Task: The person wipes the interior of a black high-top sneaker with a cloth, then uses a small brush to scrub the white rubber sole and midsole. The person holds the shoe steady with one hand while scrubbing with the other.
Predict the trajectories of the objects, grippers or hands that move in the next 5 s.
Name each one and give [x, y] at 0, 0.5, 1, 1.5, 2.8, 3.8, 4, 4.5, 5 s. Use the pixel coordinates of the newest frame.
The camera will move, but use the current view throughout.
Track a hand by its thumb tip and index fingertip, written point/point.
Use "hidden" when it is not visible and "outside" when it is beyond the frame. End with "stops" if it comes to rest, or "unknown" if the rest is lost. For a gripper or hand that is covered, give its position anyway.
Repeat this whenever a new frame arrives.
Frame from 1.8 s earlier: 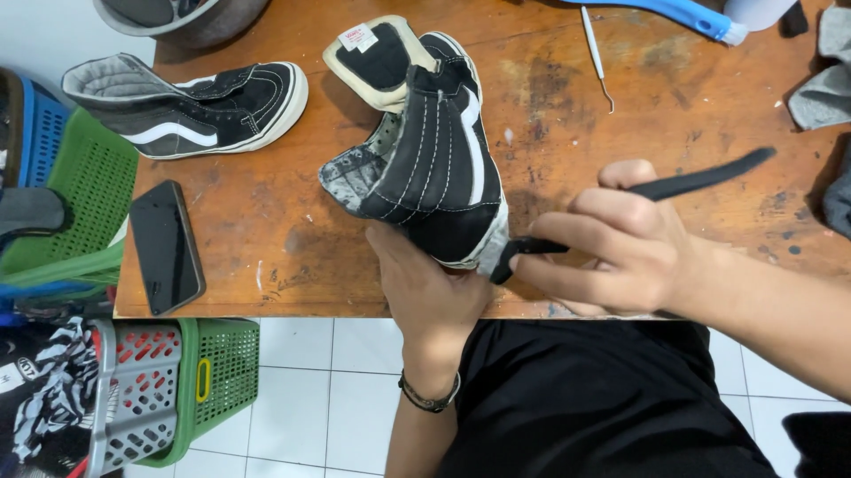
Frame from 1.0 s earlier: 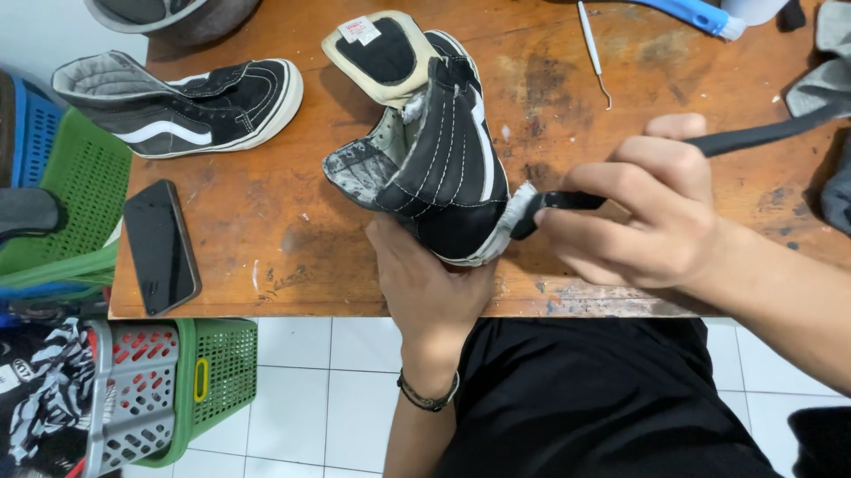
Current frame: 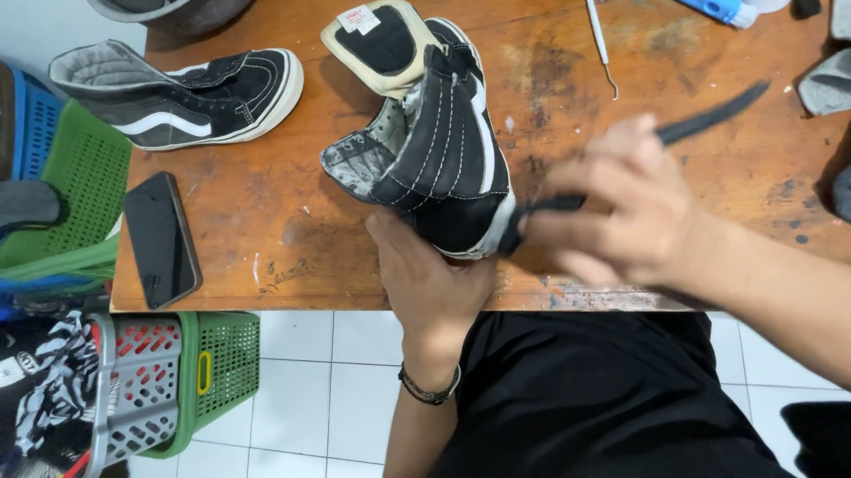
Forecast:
long-handled black brush: [634, 157] [684, 110] [641, 159] [627, 154] [637, 123] [634, 176] [638, 148] [632, 175] [634, 157]
right hand: [544, 249]/[532, 217] [568, 165]/[564, 173] [538, 241]/[541, 232] [560, 239]/[540, 220] [580, 186]/[568, 195] [556, 251]/[524, 227] [558, 214]/[532, 193] [544, 270]/[518, 245] [556, 267]/[529, 235]

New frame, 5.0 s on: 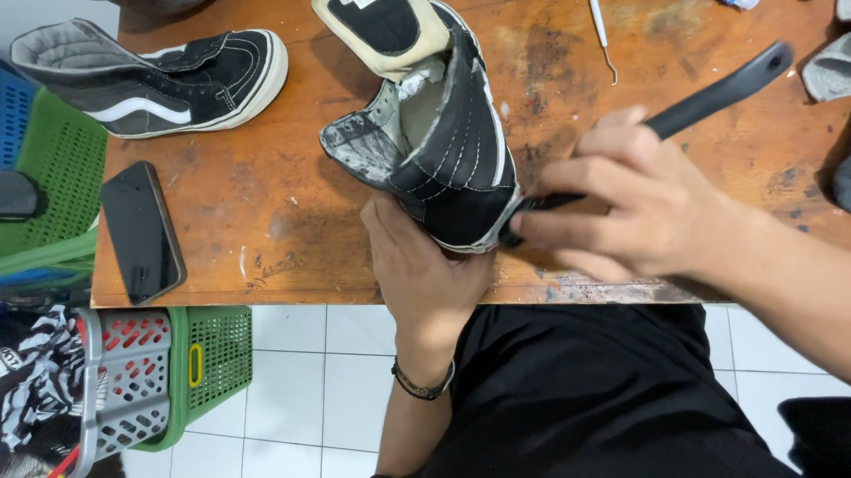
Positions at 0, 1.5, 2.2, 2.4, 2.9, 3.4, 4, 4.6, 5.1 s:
long-handled black brush: [638, 137] [618, 183] [622, 192] [661, 142] [647, 167] [632, 185] [668, 132] [634, 182] [647, 162]
left hand: [490, 220]/[396, 189] [482, 228]/[394, 194] [494, 229]/[401, 199] [499, 221]/[393, 188] [487, 223]/[393, 187] [474, 233]/[400, 195] [501, 221]/[391, 181] [479, 229]/[393, 190] [488, 223]/[388, 182]
right hand: [556, 253]/[528, 220] [510, 242]/[486, 253] [519, 273]/[487, 254] [532, 242]/[515, 211] [507, 263]/[506, 240] [505, 269]/[494, 261] [548, 208]/[533, 186] [530, 275]/[501, 242] [512, 262]/[504, 233]

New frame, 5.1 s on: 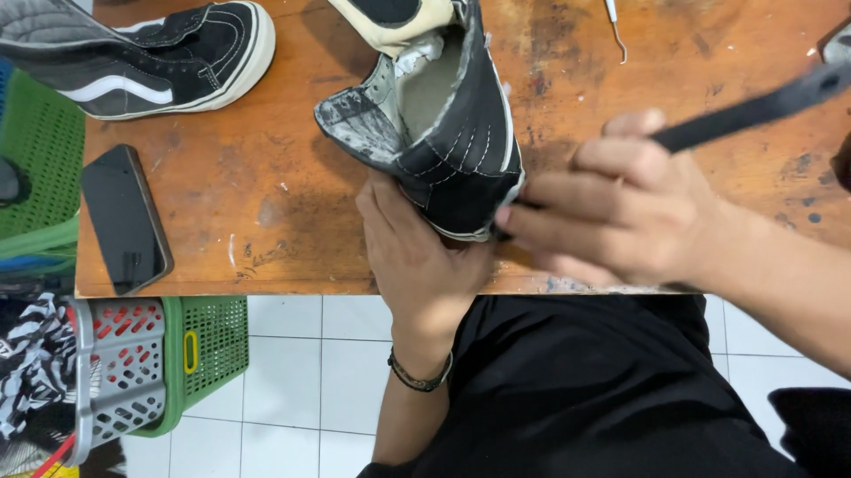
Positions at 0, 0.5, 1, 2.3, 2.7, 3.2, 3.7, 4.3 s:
long-handled black brush: [661, 142] [672, 125] [666, 132] [652, 164] [659, 142] [689, 119] [655, 175] [666, 152]
right hand: [514, 248]/[507, 218] [528, 232]/[518, 191] [534, 230]/[520, 193] [503, 256]/[502, 229] [527, 242]/[510, 201] [539, 219]/[534, 168] [504, 242]/[505, 224] [535, 236]/[518, 202]

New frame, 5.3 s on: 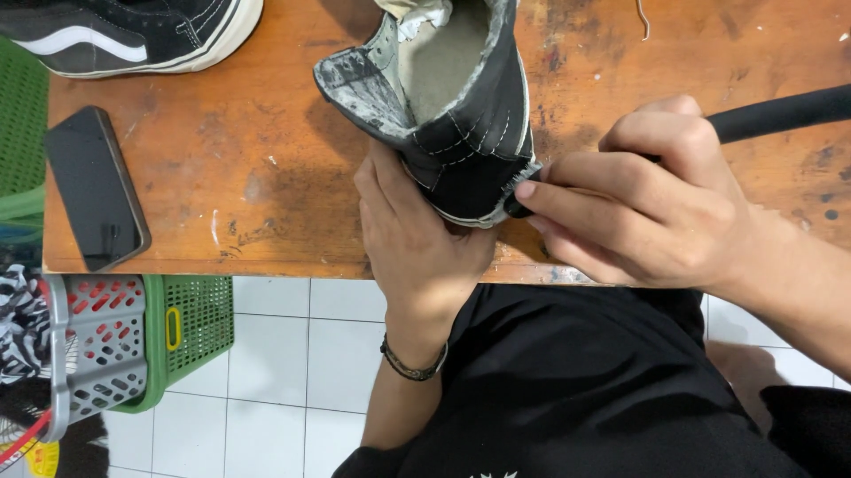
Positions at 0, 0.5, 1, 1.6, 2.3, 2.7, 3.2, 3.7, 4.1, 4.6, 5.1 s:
long-handled black brush: [695, 134] [696, 134] [682, 149] [711, 121] [701, 122] [714, 125] [732, 95] [705, 130] [724, 103] [690, 153] [719, 85]
left hand: [503, 189]/[378, 132] [507, 189]/[380, 132] [488, 194]/[378, 134] [514, 189]/[380, 134] [498, 188]/[399, 133] [488, 188]/[405, 143] [504, 187]/[416, 179] [485, 196]/[419, 175] [503, 191]/[422, 180] [481, 194]/[418, 165] [498, 194]/[420, 184]
right hand: [545, 208]/[523, 182] [545, 206]/[523, 183] [535, 242]/[522, 203] [553, 206]/[549, 161] [541, 221]/[537, 182] [554, 225]/[547, 177] [562, 179]/[564, 136] [549, 240]/[527, 201] [558, 194]/[555, 143] [534, 256]/[520, 224] [553, 184]/[558, 132]

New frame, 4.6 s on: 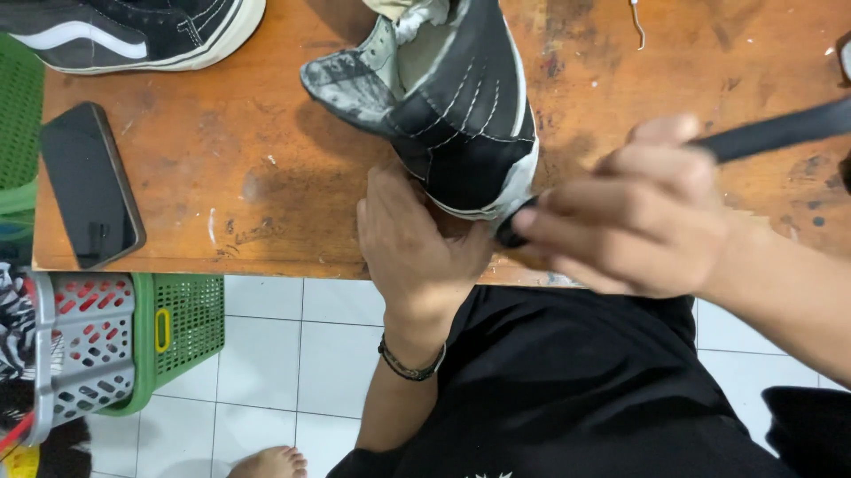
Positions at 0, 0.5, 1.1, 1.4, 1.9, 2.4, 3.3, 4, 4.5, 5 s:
black high-top sneaker: [448, 84] [449, 86] [449, 88] [445, 89] [449, 92] [451, 92] [456, 93] [460, 94] stops
long-handled black brush: [683, 157] [711, 93] [691, 123] [676, 152] [698, 106] [717, 89] [709, 108] [688, 130] [687, 117] [684, 128]
left hand: [479, 196]/[418, 166] [497, 196]/[419, 185] [487, 194]/[421, 189] [473, 209]/[417, 186] [501, 196]/[421, 187] [497, 194]/[419, 181] [498, 195]/[422, 175] [497, 201]/[419, 169] [504, 199]/[419, 164] [502, 202]/[420, 160]
right hand: [532, 255]/[519, 224] [552, 186]/[556, 135] [538, 232]/[536, 189] [524, 246]/[518, 212] [542, 194]/[549, 159] [568, 160]/[566, 122] [554, 194]/[560, 154] [535, 220]/[536, 186] [536, 209]/[542, 177] [540, 224]/[535, 187]

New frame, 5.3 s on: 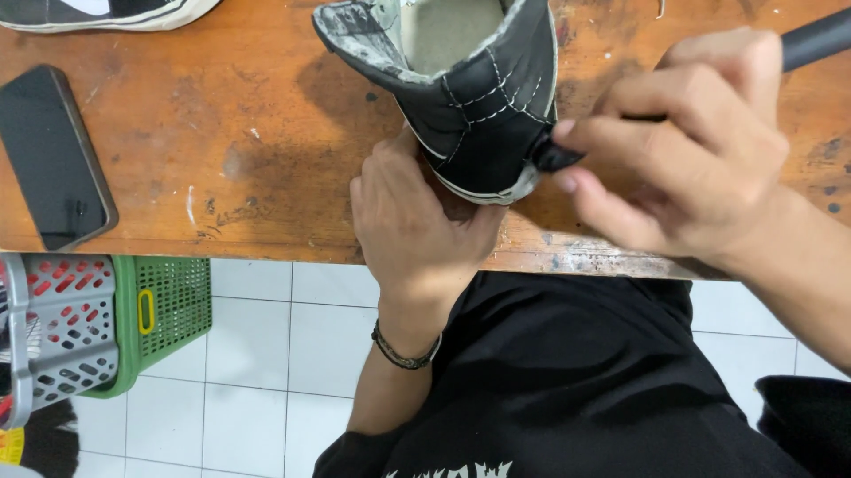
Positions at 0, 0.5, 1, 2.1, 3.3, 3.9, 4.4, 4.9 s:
black high-top sneaker: [467, 65] [471, 67] [470, 73] [469, 85] [469, 77] [469, 73] [464, 71] [464, 68]
long-handled black brush: [731, 72] [744, 66] [728, 77] [717, 94] [709, 110] [719, 101] [733, 73] [756, 49]
right hand: [563, 176]/[566, 126] [577, 154]/[577, 112] [571, 173]/[568, 128] [571, 177]/[573, 130] [549, 220]/[549, 173] [556, 216]/[558, 174] [563, 186]/[589, 145] [579, 144]/[606, 104]

